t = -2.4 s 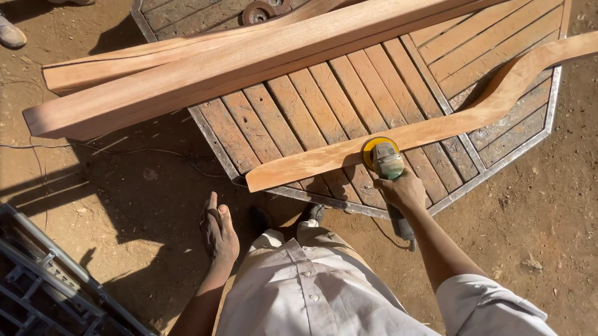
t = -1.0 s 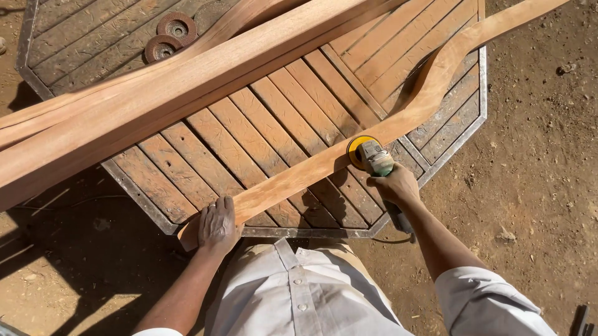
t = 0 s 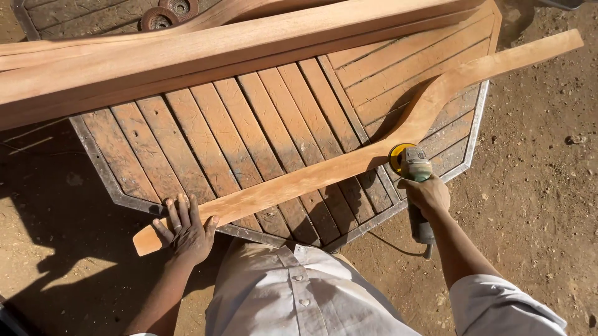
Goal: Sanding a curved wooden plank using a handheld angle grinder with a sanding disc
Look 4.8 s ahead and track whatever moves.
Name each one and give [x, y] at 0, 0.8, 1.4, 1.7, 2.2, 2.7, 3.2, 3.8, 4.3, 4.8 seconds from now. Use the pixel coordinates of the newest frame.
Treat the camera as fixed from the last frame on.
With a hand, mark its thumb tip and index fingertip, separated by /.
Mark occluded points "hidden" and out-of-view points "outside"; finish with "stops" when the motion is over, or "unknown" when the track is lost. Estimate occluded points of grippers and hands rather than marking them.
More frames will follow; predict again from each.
angle grinder with yellow sanding disc: [419, 181] [403, 178] [328, 183] [388, 180] [338, 197] [442, 176] [325, 205] [398, 173] [377, 172] [348, 188]
left hand: [214, 216]/[191, 197] [239, 218]/[213, 192] [237, 220]/[216, 188] [233, 222]/[214, 190] [222, 219]/[211, 188] [225, 220]/[213, 187] [226, 220]/[213, 189] [230, 222]/[215, 188] stops
right hand: [399, 183]/[416, 183] [383, 182]/[400, 183] [313, 194]/[332, 184] [368, 184]/[387, 181] [328, 208]/[344, 195] [422, 179]/[441, 180] [317, 218]/[334, 206] [379, 182]/[395, 176] [364, 179]/[378, 174] [336, 201]/[353, 189]

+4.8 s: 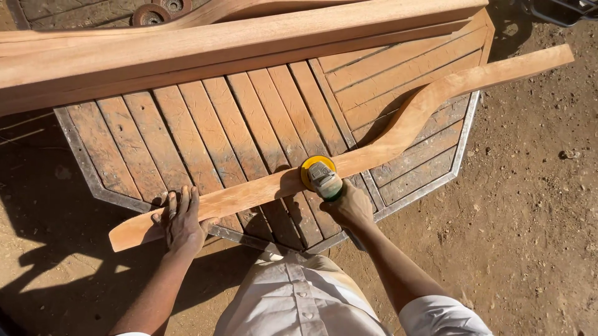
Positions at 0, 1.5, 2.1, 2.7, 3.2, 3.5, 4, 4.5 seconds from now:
angle grinder with yellow sanding disc: [332, 192] [286, 178] [146, 210] [319, 159] [454, 99] [493, 126] [514, 147] [444, 138]
curved wooden plank: [368, 157] [365, 154] [311, 177] [371, 155] [373, 156] [368, 154] [365, 154] [380, 151]
left hand: [213, 222]/[194, 185] [168, 232]/[129, 234] [148, 244]/[114, 238] [156, 246]/[122, 236] [223, 207]/[193, 199] [346, 157]/[320, 156] [342, 162]/[332, 151] [313, 192]/[284, 179]
right hand: [319, 205]/[337, 194] [262, 195]/[277, 182] [118, 237]/[137, 212] [295, 178]/[311, 162] [438, 114]/[456, 92] [476, 137]/[491, 125] [494, 151]/[503, 148] [425, 151]/[438, 149]

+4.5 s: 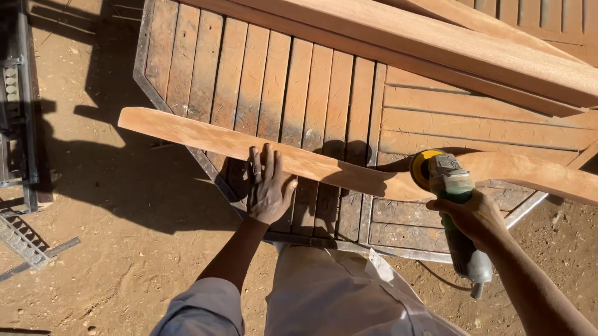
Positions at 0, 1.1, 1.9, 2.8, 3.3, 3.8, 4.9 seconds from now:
angle grinder with yellow sanding disc: [458, 205] [138, 102] [365, 156] [515, 210] [406, 219] [572, 220] [572, 209]
curved wooden plank: [389, 185] [386, 190] [386, 190] [384, 185] [371, 184] stops
left hand: [296, 180]/[278, 151] [180, 184]/[161, 163] [187, 177]/[172, 159] [334, 187]/[330, 158] [316, 181]/[322, 158] [321, 188]/[310, 162] [334, 186]/[318, 157]
right hand: [429, 206]/[446, 213] [111, 112]/[134, 110] [338, 163]/[359, 162] [483, 212]/[511, 206] [394, 234]/[413, 221] [550, 211]/[570, 221] [549, 202]/[572, 211]

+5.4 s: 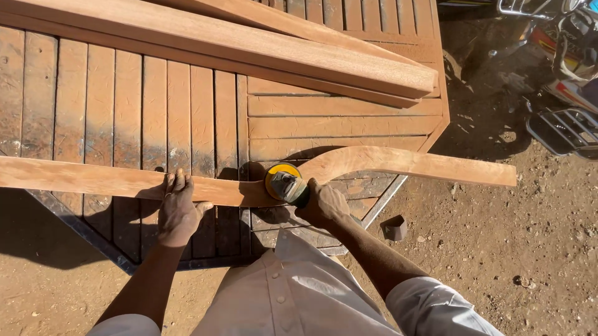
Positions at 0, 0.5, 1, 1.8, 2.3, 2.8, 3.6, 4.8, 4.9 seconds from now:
angle grinder with yellow sanding disc: [299, 194] [440, 197] [318, 192] [318, 204] [412, 180] [299, 199] [371, 182] [305, 205] [293, 208]
left hand: [212, 201]/[189, 175] [208, 207]/[187, 177] [224, 210]/[212, 183] [231, 207]/[208, 184] [227, 207]/[212, 184] [217, 209]/[212, 184] [203, 217]/[201, 185] [204, 215]/[203, 182] [205, 211]/[202, 184]
right hand: [294, 208]/[310, 194] [421, 193]/[441, 201] [309, 209]/[329, 194] [316, 222]/[329, 201] [394, 181]/[415, 182] [296, 215]/[310, 198] [353, 192]/[372, 185] [316, 191]/[323, 207] [303, 204]/[312, 208]

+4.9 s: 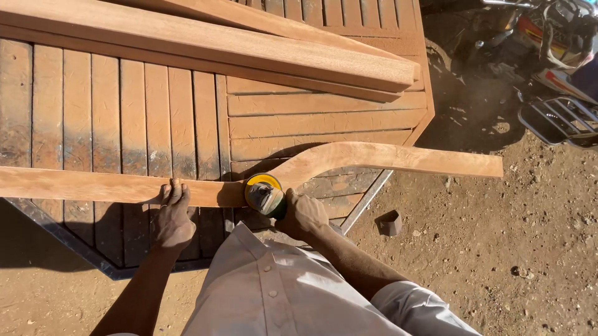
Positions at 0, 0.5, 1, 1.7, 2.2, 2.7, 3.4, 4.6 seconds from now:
angle grinder with yellow sanding disc: [276, 205] [445, 201] [287, 198] [412, 215] [370, 236] [330, 228] [397, 220] [418, 232]
curved wooden plank: [234, 194] [236, 194] [234, 194] [242, 193] [169, 240] [147, 247] [152, 249] [74, 262]
left hand: [191, 212]/[186, 185] [182, 219]/[187, 183] [195, 215]/[184, 187] [252, 210]/[241, 178] [172, 255]/[162, 225] [179, 254]/[142, 231] [203, 263]/[169, 227] [148, 238]/[127, 206]
right hand: [286, 200]/[296, 204] [427, 193]/[449, 205] [296, 211]/[305, 193] [394, 211]/[413, 219] [346, 235]/[370, 234] [304, 231]/[330, 225] [380, 223]/[390, 221] [400, 229]/[415, 228]

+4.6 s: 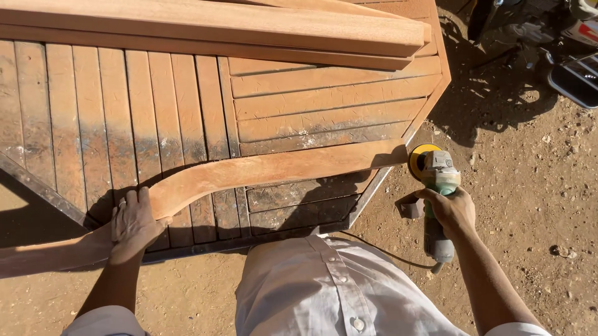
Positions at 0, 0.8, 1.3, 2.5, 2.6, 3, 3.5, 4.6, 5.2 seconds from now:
angle grinder with yellow sanding disc: [440, 196] [248, 191] [416, 199] [430, 201] [411, 196] [283, 191] [417, 194] [422, 185] [303, 169]
curved wooden plank: [101, 245] [94, 245] [91, 243] [95, 244] [94, 244] [99, 242] [99, 240] [102, 241] [112, 234]
left hand: [168, 221]/[145, 191] [177, 213]/[146, 189] [163, 200]/[142, 188] [180, 213]/[148, 186] [179, 213]/[147, 186] [195, 205]/[179, 171] [206, 200]/[182, 176] stops
right hand: [420, 194]/[436, 193] [240, 208]/[263, 194] [396, 191]/[420, 200] [411, 194]/[429, 202] [392, 190]/[406, 198] [272, 205]/[292, 193] [391, 184]/[418, 195] [399, 181]/[423, 187] [288, 185]/[313, 175]

